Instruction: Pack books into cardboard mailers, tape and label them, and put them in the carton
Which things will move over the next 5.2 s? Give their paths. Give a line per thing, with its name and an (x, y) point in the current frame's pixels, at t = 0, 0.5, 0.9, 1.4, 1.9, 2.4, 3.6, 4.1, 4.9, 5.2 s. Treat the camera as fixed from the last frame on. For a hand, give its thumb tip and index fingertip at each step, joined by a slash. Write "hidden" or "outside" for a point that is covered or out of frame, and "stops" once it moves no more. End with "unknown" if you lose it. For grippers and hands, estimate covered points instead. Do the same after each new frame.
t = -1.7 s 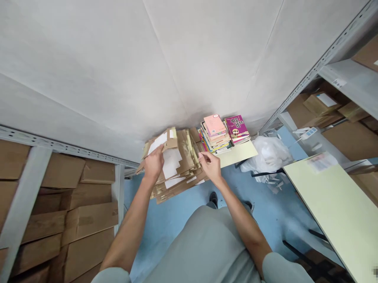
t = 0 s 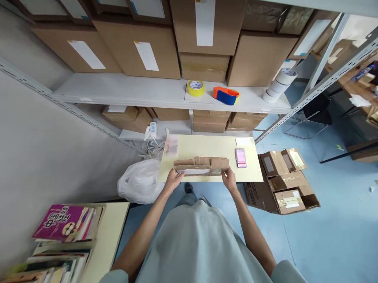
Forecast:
small cardboard box with white label: (201, 166) (202, 155) (199, 150) (204, 143) (209, 146) stops
left hand: (188, 170)/(184, 169) (188, 158)/(190, 156) (184, 146)/(187, 151) (194, 146)/(194, 149) (199, 148)/(197, 149) (200, 144)/(197, 147) (200, 149)/(191, 137) (200, 148)/(199, 145) (196, 144)/(196, 145) (195, 145)/(196, 145)
right hand: (221, 170)/(222, 168) (214, 161)/(215, 156) (215, 152)/(214, 151) (217, 143)/(215, 141) (223, 145)/(220, 145) (223, 146)/(221, 144) (221, 148)/(223, 138) (221, 146)/(222, 146) (220, 142)/(221, 144) (220, 144)/(220, 144)

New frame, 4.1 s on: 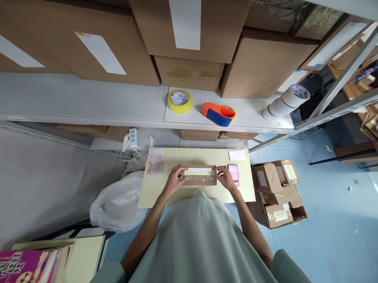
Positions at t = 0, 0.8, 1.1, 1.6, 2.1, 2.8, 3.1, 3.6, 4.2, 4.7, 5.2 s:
orange and blue tape dispenser: (219, 115) (219, 115) (219, 115) (219, 115) (219, 115) (219, 115) (219, 115) (219, 115) (215, 116) (203, 160) (196, 172)
left hand: (188, 176)/(187, 171) (183, 171)/(184, 170) (183, 172)/(184, 171) (182, 174)/(183, 173) (183, 165)/(184, 164) (184, 177)/(186, 176) (185, 173)/(186, 172) (188, 158)/(190, 157) (186, 145)/(189, 145) (169, 164)/(170, 153) (172, 182)/(166, 175)
right hand: (213, 173)/(214, 172) (212, 169)/(213, 168) (212, 171)/(212, 169) (211, 171)/(212, 170) (212, 166)/(210, 163) (213, 174)/(211, 173) (212, 173)/(212, 170) (217, 143)/(220, 134) (209, 122)/(217, 115) (199, 169)/(207, 158) (192, 184)/(199, 169)

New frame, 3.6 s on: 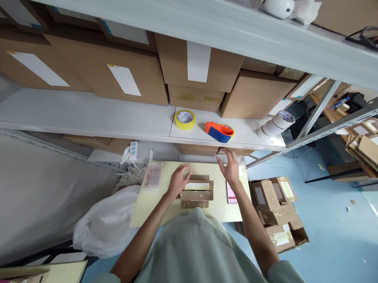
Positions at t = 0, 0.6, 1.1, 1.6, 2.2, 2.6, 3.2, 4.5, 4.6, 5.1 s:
orange and blue tape dispenser: (219, 132) (217, 133) (206, 173) (200, 185) (202, 191) (203, 199) (213, 194) (205, 192) (207, 193) (216, 191)
left hand: (190, 172)/(192, 171) (191, 159)/(193, 159) (174, 176)/(176, 166) (176, 194)/(172, 186) (178, 198)/(179, 189) (181, 193)/(184, 196) (173, 188)/(177, 191) (190, 188)/(189, 186) (193, 188)/(190, 187) (196, 187)/(196, 188)
right hand: (218, 158)/(220, 150) (211, 138)/(218, 132) (201, 182)/(209, 171) (194, 197)/(201, 182) (196, 202)/(201, 191) (198, 209)/(205, 194) (205, 196)/(217, 196) (197, 194)/(209, 194) (199, 194)/(211, 194) (211, 192)/(221, 193)

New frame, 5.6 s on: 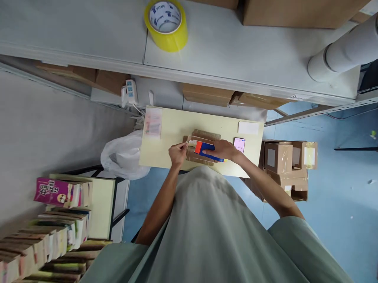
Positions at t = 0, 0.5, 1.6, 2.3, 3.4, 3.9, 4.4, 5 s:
small cardboard box with white label: (201, 147) (201, 147) (201, 147) (201, 147) (195, 149) (195, 148) (198, 135) (197, 144)
orange and blue tape dispenser: (209, 151) (237, 156) hidden (235, 114) (229, 48) stops
left hand: (185, 143)/(187, 143) (183, 142)/(184, 143) (185, 142)/(185, 143) (192, 113)/(196, 110) (171, 146)/(173, 147) (180, 148)/(177, 152) (175, 148)/(177, 143) (176, 151)/(178, 152)
right hand: (203, 153)/(214, 153) (230, 158)/(241, 161) unknown

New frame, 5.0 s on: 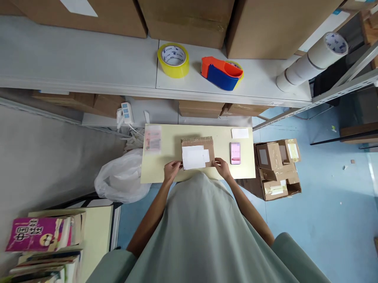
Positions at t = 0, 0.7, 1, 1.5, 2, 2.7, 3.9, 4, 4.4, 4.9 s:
small cardboard box with white label: (197, 153) (197, 149) (196, 145) (195, 150) (197, 151) (197, 151) (198, 152) (198, 151) stops
left hand: (181, 161)/(182, 163) (177, 147)/(179, 149) (176, 148)/(177, 153) (171, 152)/(170, 150) (180, 156)/(175, 151) (178, 152)/(178, 152) (153, 146)/(157, 148) (153, 145)/(157, 147) (155, 141)/(155, 146) (157, 142)/(157, 142)
right hand: (212, 160)/(213, 160) (212, 146)/(214, 144) (216, 148)/(214, 148) (201, 153)/(214, 143) (218, 153)/(219, 148) (212, 153)/(213, 154) (196, 159)/(201, 157) stops

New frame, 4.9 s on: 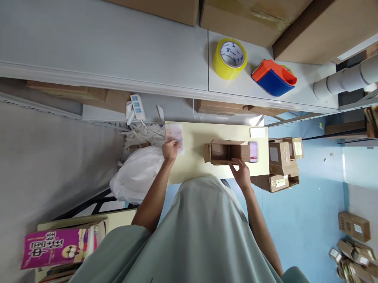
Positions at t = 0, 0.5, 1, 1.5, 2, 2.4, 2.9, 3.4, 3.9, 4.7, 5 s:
small cardboard box with white label: (227, 152) (229, 152) (237, 152) (273, 151) (273, 151) (273, 151) (227, 153) (228, 153) (229, 152) (238, 155) (243, 155)
pale pink plastic-wrapped booklet: (174, 138) (174, 136) (180, 139) (236, 149) (245, 147) (245, 141) (224, 152) (220, 154) (220, 152) (228, 155) (228, 155)
left hand: (182, 141)/(180, 140) (188, 141)/(182, 137) (183, 146)/(181, 140) (235, 158)/(228, 147) (247, 156)/(238, 146) (230, 153)/(221, 140) (211, 157)/(203, 150) (210, 156)/(202, 149) (210, 157)/(204, 150) (211, 158)/(205, 150) (223, 159)/(218, 152)
right hand: (230, 162)/(230, 159) (231, 162)/(229, 158) (234, 159)/(231, 157) (255, 153)/(242, 147) (256, 152)/(250, 149) (252, 147)/(251, 144) (234, 151)/(231, 147) (230, 151)/(225, 149) (230, 150)/(224, 148) (251, 158)/(249, 156) (245, 161)/(243, 158)

